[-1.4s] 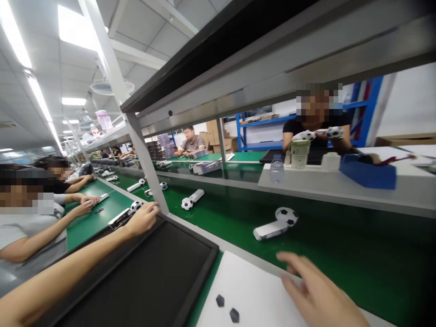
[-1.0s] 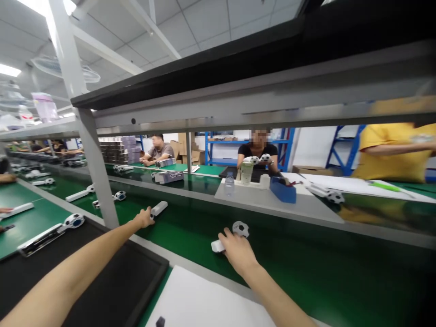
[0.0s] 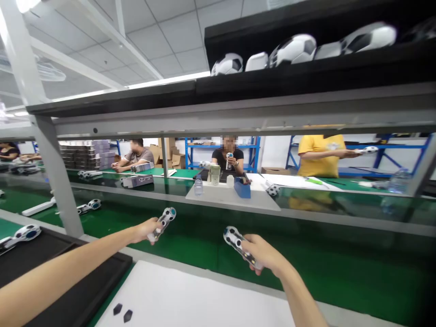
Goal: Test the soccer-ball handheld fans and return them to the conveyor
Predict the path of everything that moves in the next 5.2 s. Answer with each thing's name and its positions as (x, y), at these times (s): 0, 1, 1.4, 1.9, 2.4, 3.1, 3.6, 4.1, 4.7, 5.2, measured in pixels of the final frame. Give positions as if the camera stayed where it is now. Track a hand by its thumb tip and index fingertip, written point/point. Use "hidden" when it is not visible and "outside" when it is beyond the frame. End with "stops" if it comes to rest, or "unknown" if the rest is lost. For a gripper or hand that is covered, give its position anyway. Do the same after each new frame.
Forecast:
soccer-ball handheld fan: (243, 248) (245, 213) (233, 222) (228, 222) (229, 221) (220, 220) (274, 263) (244, 249) (234, 244) (253, 250)
soccer-ball handheld fan: (161, 225) (162, 220) (148, 211) (133, 209) (129, 206) (137, 224) (113, 214) (117, 223) (172, 234) (174, 233)
left hand: (168, 223)/(167, 226) (169, 229)/(193, 219) (184, 228)/(194, 204) (184, 230)/(189, 201) (186, 229)/(190, 204) (188, 216)/(198, 216) (179, 212)/(176, 211) (169, 218)/(163, 213) (197, 231)/(196, 218) (186, 227)/(183, 221)
right hand: (240, 244)/(240, 243) (254, 221)/(232, 208) (230, 236)/(222, 215) (228, 232)/(229, 208) (230, 234)/(230, 208) (240, 216)/(232, 216) (290, 236)/(276, 232) unknown

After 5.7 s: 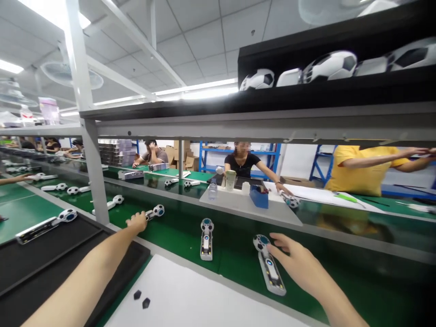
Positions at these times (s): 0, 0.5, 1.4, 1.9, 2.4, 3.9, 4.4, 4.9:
soccer-ball handheld fan: (154, 209) (187, 219) (290, 265) (245, 250) (246, 246) hidden (268, 249) (253, 246)
soccer-ball handheld fan: (111, 203) (111, 203) (111, 203) (111, 203) (111, 203) (111, 203) (140, 218) (146, 219)
right hand: (271, 242)/(269, 235) (258, 241)/(255, 235) (242, 235)/(231, 235) (238, 236)/(227, 234) (235, 233)/(226, 235) unknown

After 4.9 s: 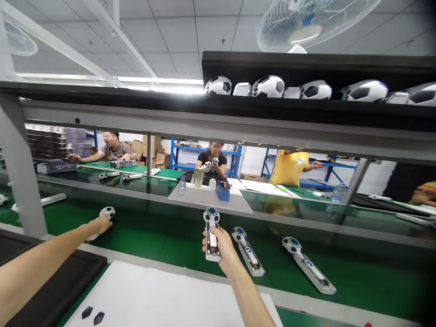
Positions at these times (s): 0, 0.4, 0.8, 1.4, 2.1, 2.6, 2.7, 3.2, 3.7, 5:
soccer-ball handheld fan: (212, 234) (212, 238) (215, 247) (236, 247) stops
soccer-ball handheld fan: (102, 223) (170, 210) (186, 242) (186, 238) (193, 245) (190, 245) (190, 245) (187, 244) (190, 248) (181, 239)
left hand: (124, 219)/(122, 219) (168, 216)/(176, 202) (183, 260)/(195, 223) (188, 266)/(191, 223) (200, 272)/(198, 230) (198, 270)/(198, 229) (199, 270)/(198, 229) (193, 255)/(194, 232) (195, 269)/(202, 243) (193, 293)/(198, 226)
right hand: (210, 224)/(207, 226) (210, 231)/(211, 228) (216, 238)/(218, 234) (199, 227)/(190, 226) (195, 228)/(193, 241) (194, 228)/(192, 242) (194, 228)/(192, 242) (187, 234)/(184, 238) (189, 237)/(194, 253) (195, 222)/(195, 237)

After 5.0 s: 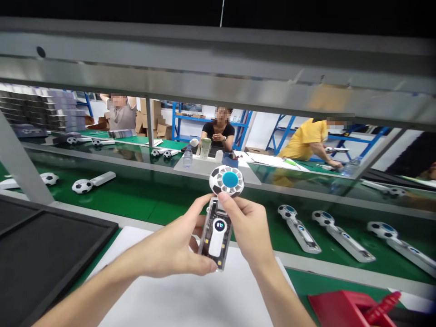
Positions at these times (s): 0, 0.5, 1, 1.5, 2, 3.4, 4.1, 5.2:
soccer-ball handheld fan: (220, 220) (210, 259) (202, 225) (210, 265) outside (172, 239) hidden hidden
left hand: (219, 270)/(218, 197) (204, 216)/(207, 200) (179, 193)/(178, 205) unknown
right hand: (217, 193)/(216, 209) (190, 219)/(191, 235) (235, 185)/(223, 209) (160, 247)/(188, 255) (146, 256)/(171, 251) (251, 286)/(227, 256) unknown

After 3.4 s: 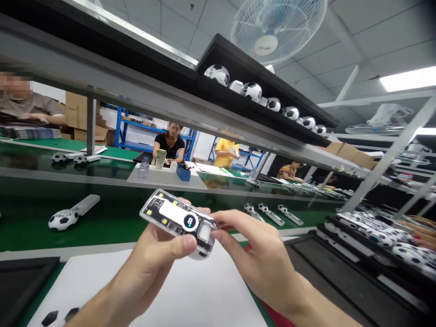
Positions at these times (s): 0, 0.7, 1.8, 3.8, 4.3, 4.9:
soccer-ball handheld fan: (181, 223) outside outside hidden hidden hidden
left hand: (198, 231)/(194, 205) outside unknown
right hand: (218, 231)/(209, 221) outside outside unknown

